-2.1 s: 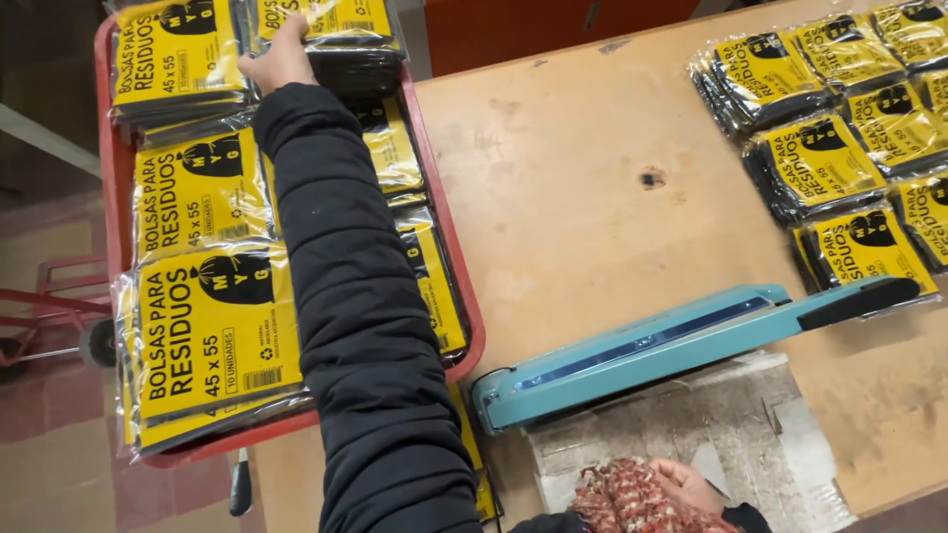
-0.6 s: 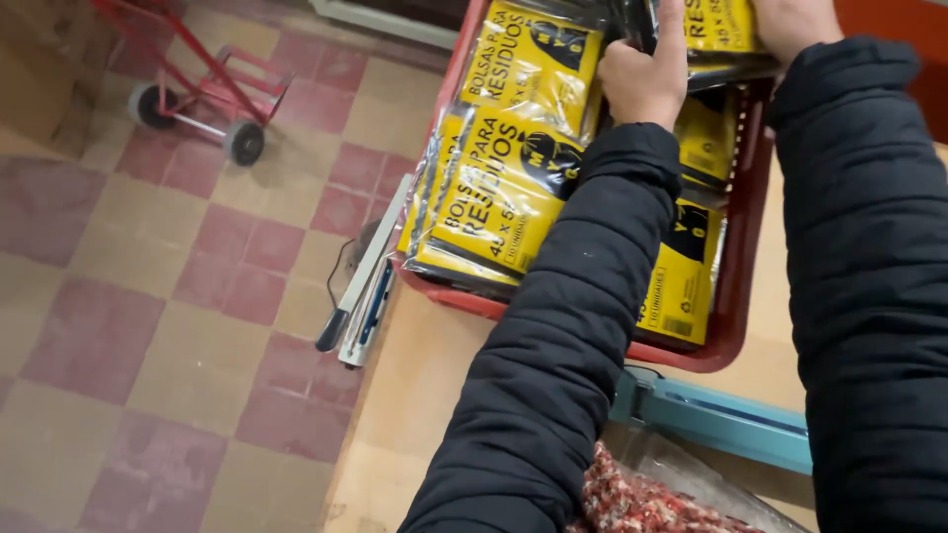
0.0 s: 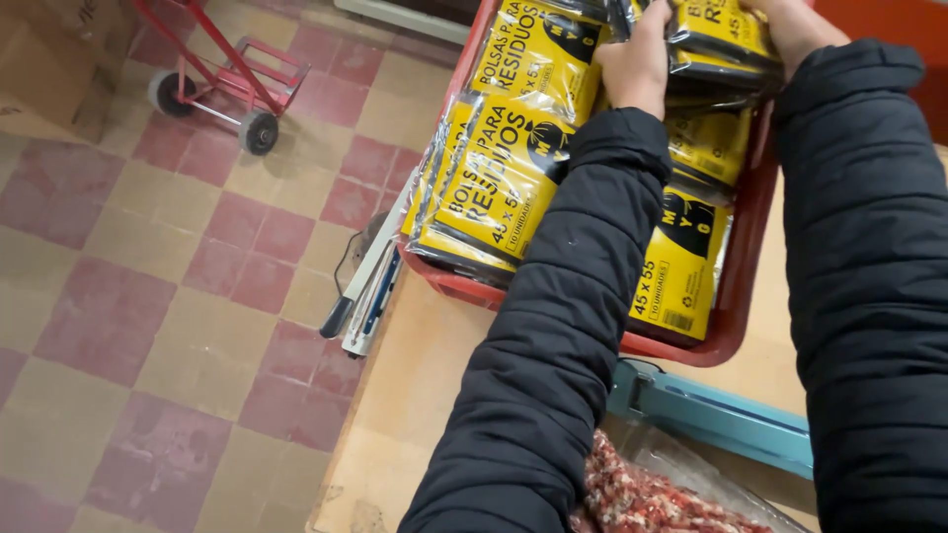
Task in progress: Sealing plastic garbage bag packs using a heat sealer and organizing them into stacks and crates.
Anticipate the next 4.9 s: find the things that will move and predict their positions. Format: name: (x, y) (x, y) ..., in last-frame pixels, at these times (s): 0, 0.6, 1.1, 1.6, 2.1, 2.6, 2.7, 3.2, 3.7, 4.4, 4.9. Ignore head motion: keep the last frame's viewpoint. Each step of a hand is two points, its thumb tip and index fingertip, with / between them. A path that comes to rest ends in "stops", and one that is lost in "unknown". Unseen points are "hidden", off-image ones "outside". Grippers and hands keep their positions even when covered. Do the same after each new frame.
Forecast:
stack of yellow garbage bag packs: (711, 38) (906, 128) (588, 428) (514, 347) (512, 358) stops
stack of yellow garbage bag packs: (492, 185) (492, 185) (492, 185) (492, 185) (492, 185) (596, 193) (598, 191) (599, 200) (634, 315) outside outside
left hand: (661, 4)/(641, 38) (709, 103)/(660, 57) (528, 427)/(527, 376) (475, 322)/(452, 299) (445, 283)/(436, 283) (516, 205)/(495, 169) (508, 193)/(498, 170) (506, 186)/(497, 163) (507, 208)/(500, 194) outside/(497, 514) (540, 522)/(519, 478)
right hand: (734, 9)/(712, 18) outside (595, 413)/(614, 370) (600, 424)/(617, 387) (681, 237)/(658, 223) (572, 158)/(606, 163) (600, 148)/(596, 154) (597, 172)/(573, 162) (679, 240)/(643, 223) outside/(554, 515) outside/(658, 520)

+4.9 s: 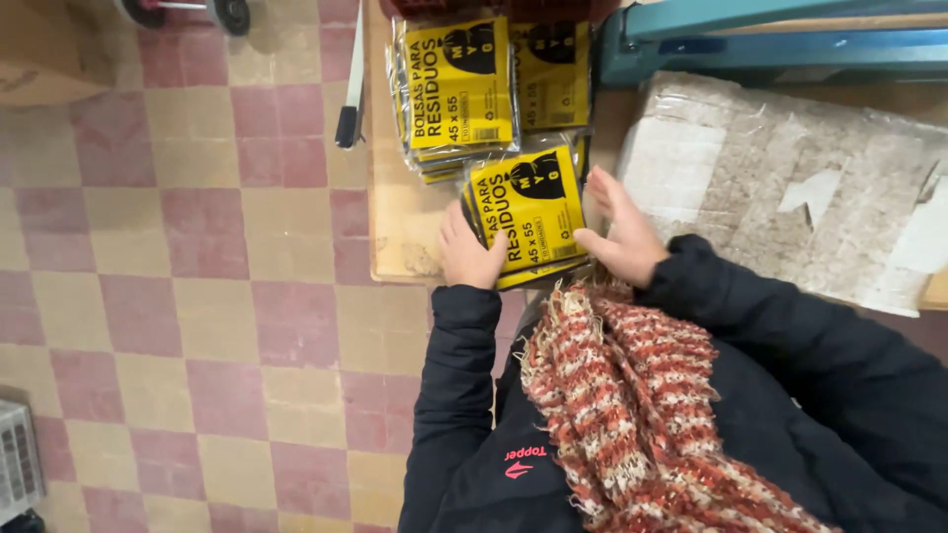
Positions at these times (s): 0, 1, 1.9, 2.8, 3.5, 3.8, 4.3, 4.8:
stack of yellow garbage bag packs: (526, 212) (437, 198) stops
teal heat sealer: (792, 38) outside outside stops
yellow garbage bag pack: hidden hidden (597, 159) (783, 67) (838, 86) (819, 99) (799, 46) (810, 47)
yellow garbage bag pack: hidden hidden hidden (425, 203) (476, 191) (628, 125) (618, 95) (616, 103)
left hand: (501, 232)/(466, 199) (697, 207)/(683, 146) (583, 157)/(576, 154) (508, 119)/(492, 121) (521, 177)/(516, 176) (649, 37)/(638, 30) (618, 7)/(604, 6) (615, 8)/(590, 21)
right hand: (581, 237)/(595, 174) outside (738, 134)/(736, 67) outside outside outside outside outside

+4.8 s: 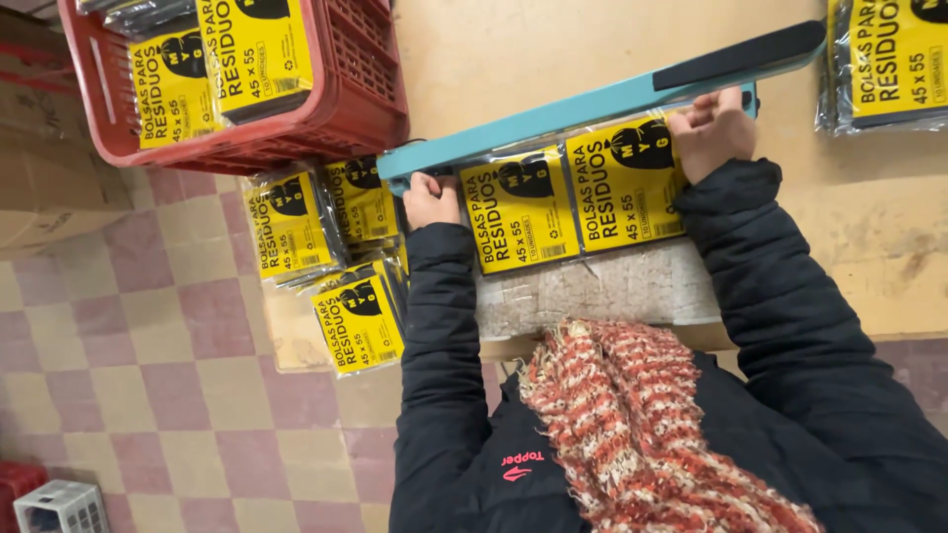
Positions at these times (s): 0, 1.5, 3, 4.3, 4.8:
teal heat sealer: (581, 118) (581, 118) (540, 152) (536, 138) (536, 138)
yellow garbage bag pack: (625, 184) (625, 190) (625, 190) (625, 190) (644, 153)
left hand: (452, 178)/(434, 190) (512, 231)/(474, 189) (259, 263)/(242, 278) (469, 190)/(441, 186) (483, 198)/(468, 187)
right hand: (677, 113)/(701, 101) (681, 138)/(701, 142) (628, 125)/(651, 113) (650, 116)/(659, 127) (674, 133)/(699, 118)

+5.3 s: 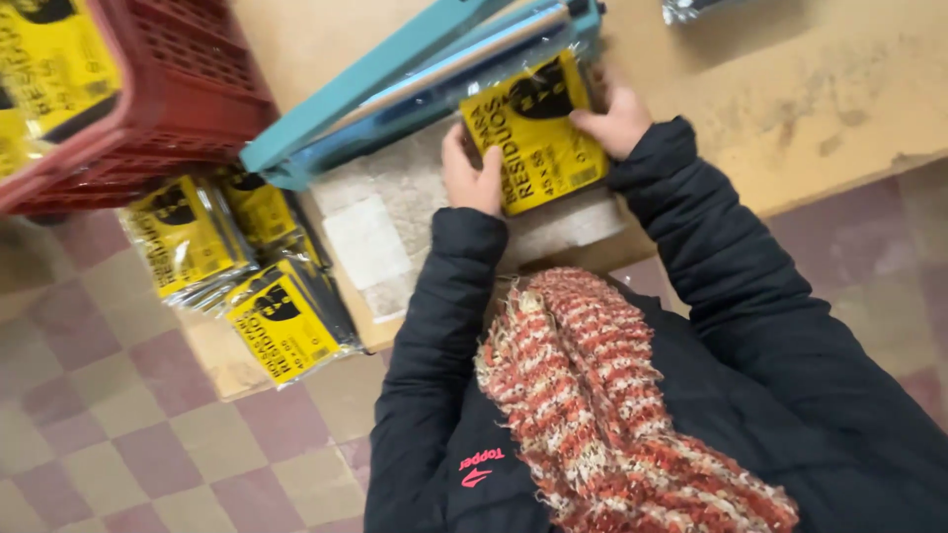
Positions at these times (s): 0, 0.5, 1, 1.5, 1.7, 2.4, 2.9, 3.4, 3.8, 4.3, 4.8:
yellow garbage bag pack: (542, 121) (674, 138) (656, 163) stops
yellow garbage bag pack: (530, 136) (674, 138) (656, 163) stops
yellow garbage bag pack: hidden hidden hidden (254, 227) (251, 232) (451, 268) (463, 242) (406, 228) (396, 199) (391, 188) (391, 186)
yellow garbage bag pack: hidden hidden hidden hidden (274, 218) (480, 214) (519, 166) (505, 186) (504, 156) (494, 143) (497, 142)
left hand: (491, 151)/(463, 125) (485, 226)/(465, 205) (244, 254)/(213, 267) (244, 248)/(228, 245) (242, 254)/(221, 240) (404, 250)/(398, 235) (417, 191)/(401, 188) (339, 188)/(338, 183) (327, 187)/(309, 183) (324, 175)/(313, 184) (325, 169)/(315, 182)
right hand: (577, 113)/(586, 71) (716, 120)/(719, 88) (529, 148)/(520, 133) (295, 211)/(298, 203) (277, 223)/(269, 202) (519, 188)/(522, 181) (560, 111)/(559, 111) (543, 134)/(541, 135) (533, 84)/(523, 80) (528, 62)/(529, 48) (529, 59)/(532, 40)

